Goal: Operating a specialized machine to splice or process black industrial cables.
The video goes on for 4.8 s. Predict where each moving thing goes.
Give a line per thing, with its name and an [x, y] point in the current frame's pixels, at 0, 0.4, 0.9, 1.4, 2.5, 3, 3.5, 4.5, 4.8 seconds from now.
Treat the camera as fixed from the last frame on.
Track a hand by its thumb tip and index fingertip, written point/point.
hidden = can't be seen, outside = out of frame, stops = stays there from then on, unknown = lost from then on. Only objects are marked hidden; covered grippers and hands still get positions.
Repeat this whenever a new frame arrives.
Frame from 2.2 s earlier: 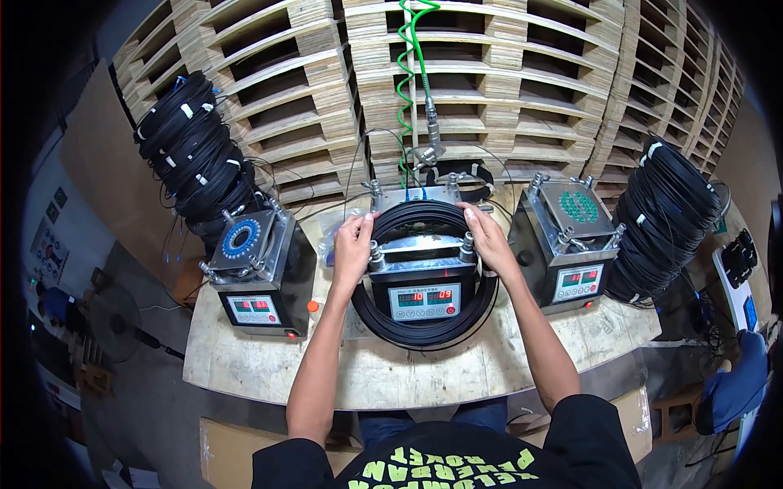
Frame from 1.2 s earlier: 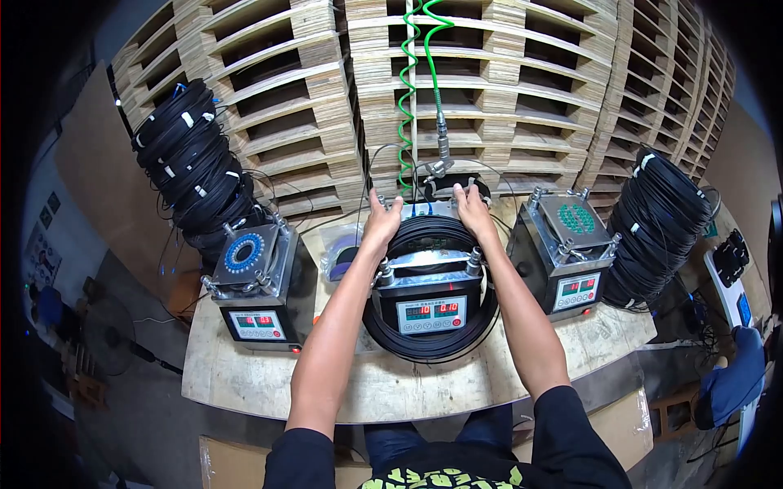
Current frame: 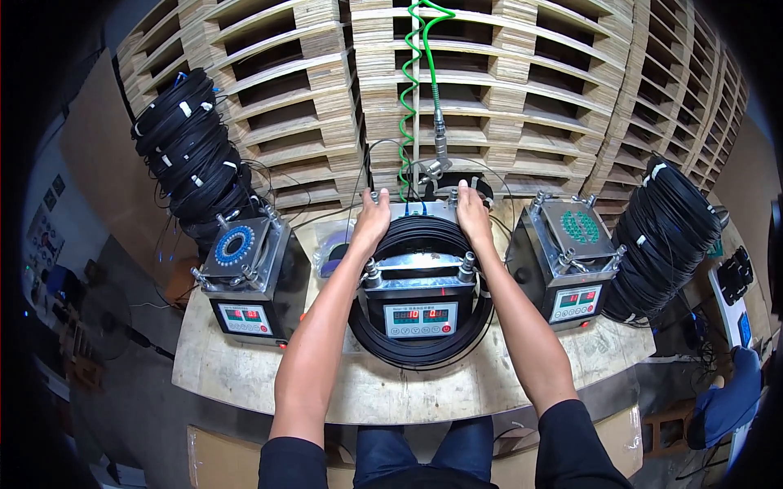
left hand: [384, 188]/[364, 187] [364, 185]/[346, 192] [374, 184]/[362, 191] [394, 190]/[371, 191] [375, 184]/[356, 195] [375, 185]/[361, 194] [380, 187]/[366, 195] stops
right hand: [463, 182]/[461, 193] [457, 182]/[457, 182] [458, 180]/[462, 183] [456, 184]/[465, 179] stops

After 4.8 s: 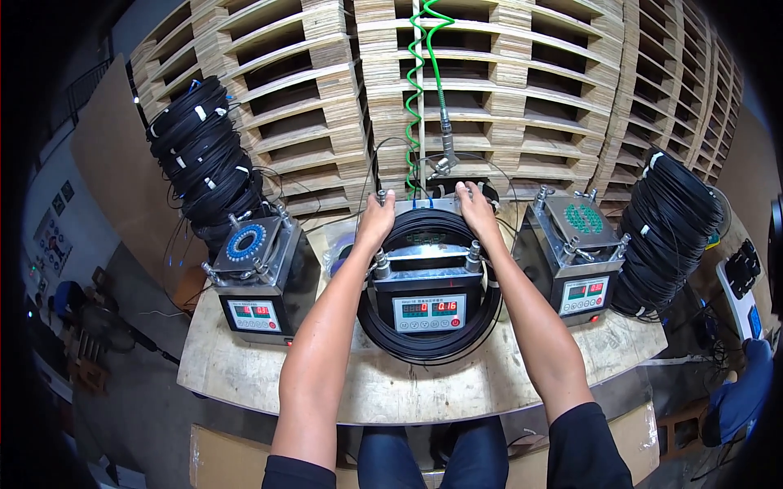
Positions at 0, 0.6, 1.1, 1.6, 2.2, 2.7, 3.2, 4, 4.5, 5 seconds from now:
left hand: [390, 191]/[371, 194] [388, 191]/[374, 196] [392, 195]/[375, 198] [392, 194]/[373, 192] [390, 188]/[373, 196] [393, 190]/[376, 197] [384, 188]/[371, 197] [369, 186]/[374, 201] stops
right hand: [457, 184]/[468, 182] [457, 183]/[464, 184] [458, 185]/[467, 187] [463, 182]/[464, 186] [469, 180]/[471, 179] [466, 184]/[468, 182] [465, 185]/[468, 191] [472, 180]/[470, 184] [475, 180]/[475, 179] [481, 177]/[487, 173]

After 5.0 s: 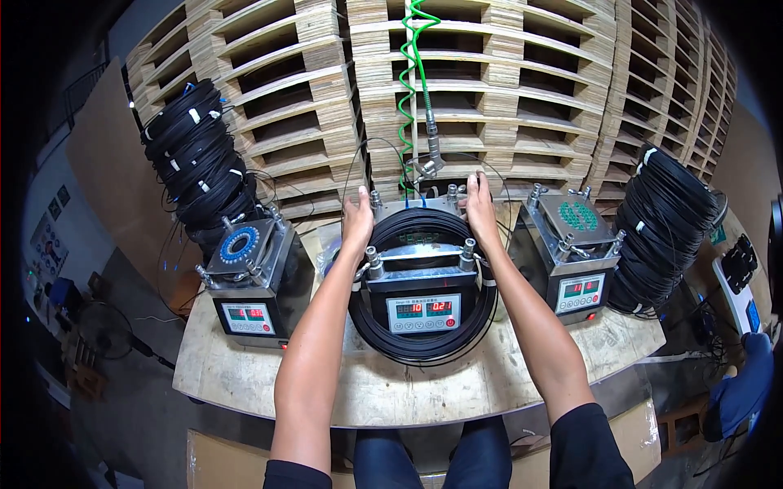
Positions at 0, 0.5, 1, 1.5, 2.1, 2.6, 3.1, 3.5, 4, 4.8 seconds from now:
left hand: [365, 185]/[358, 196] [360, 183]/[373, 203] [362, 183]/[371, 197] [364, 184]/[365, 196] [364, 186]/[368, 201] [363, 186]/[377, 209] [368, 187]/[379, 216] [367, 188]/[379, 213] [371, 189]/[375, 202] [372, 190]/[375, 200]
right hand: [477, 176]/[483, 172] [478, 177]/[478, 173] [479, 177]/[476, 178] [478, 178]/[471, 179] [473, 179]/[464, 191] [473, 181]/[468, 196] [470, 181]/[463, 190] stops

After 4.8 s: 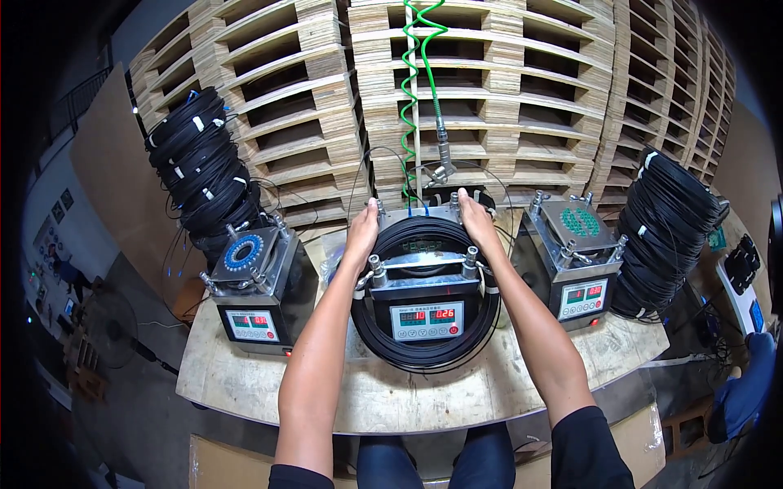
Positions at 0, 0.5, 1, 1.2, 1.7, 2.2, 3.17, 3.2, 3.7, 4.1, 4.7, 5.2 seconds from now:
left hand: [372, 200]/[375, 210] [371, 198]/[380, 226] [369, 198]/[377, 221] [371, 199]/[378, 225] [372, 199]/[377, 215] [371, 198]/[377, 216] [369, 196]/[377, 218] [370, 195]/[378, 219] [367, 195]/[375, 216] [369, 196]/[379, 223] stops

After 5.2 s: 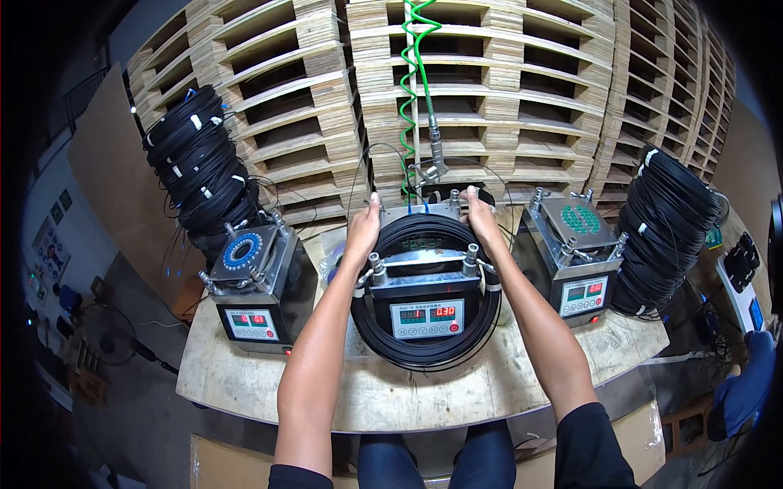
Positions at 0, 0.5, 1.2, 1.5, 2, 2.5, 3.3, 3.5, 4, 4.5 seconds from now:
left hand: [372, 195]/[377, 220] [378, 216]/[373, 208] [378, 217]/[371, 207] [376, 218]/[367, 207] [367, 208]/[370, 197] [364, 200]/[374, 205] [368, 189]/[396, 203] [358, 199]/[373, 207] [360, 270]/[355, 260] [402, 280]/[395, 276]
right hand: [467, 187]/[459, 196] [457, 187]/[466, 200] [461, 185]/[468, 188] [441, 191]/[439, 184] [439, 207]/[437, 193] [458, 208]/[456, 198] [454, 208]/[453, 199] [457, 208]/[457, 198] [462, 205]/[459, 199] [470, 212]/[471, 204]

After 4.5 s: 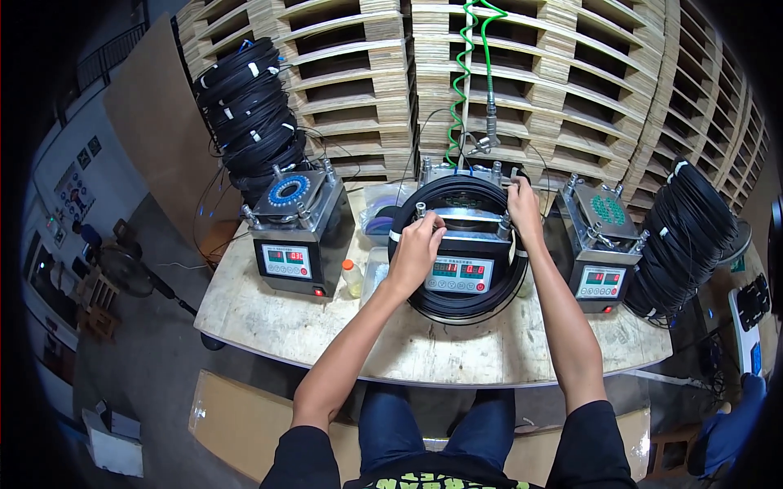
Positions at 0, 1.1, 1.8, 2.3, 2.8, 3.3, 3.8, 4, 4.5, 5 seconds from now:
blue cable connector: [455, 171] [455, 171] [455, 171] [455, 171] [455, 171] [456, 174] [461, 164] [460, 158] [468, 150] [396, 166]
blue cable connector: [471, 171] [471, 171] [471, 171] [475, 172] [487, 158] [482, 157] [481, 157] [486, 154] [472, 152] [531, 137]
left hand: [446, 231]/[441, 226] [440, 235]/[409, 200] [444, 238]/[410, 202] [444, 240]/[412, 204] [442, 183]/[434, 175] [454, 184]/[455, 175] [465, 173]/[449, 171] [466, 168]/[457, 167] [474, 150]/[475, 158] [405, 156]/[414, 138]
right hand: [514, 184]/[515, 178] [517, 234]/[523, 227] [485, 171]/[491, 169] [473, 181]/[475, 173] [480, 164]/[489, 163] [480, 164]/[487, 164] [479, 164]/[485, 162] [483, 162]/[488, 158] [469, 161]/[468, 158] [529, 147]/[528, 144]

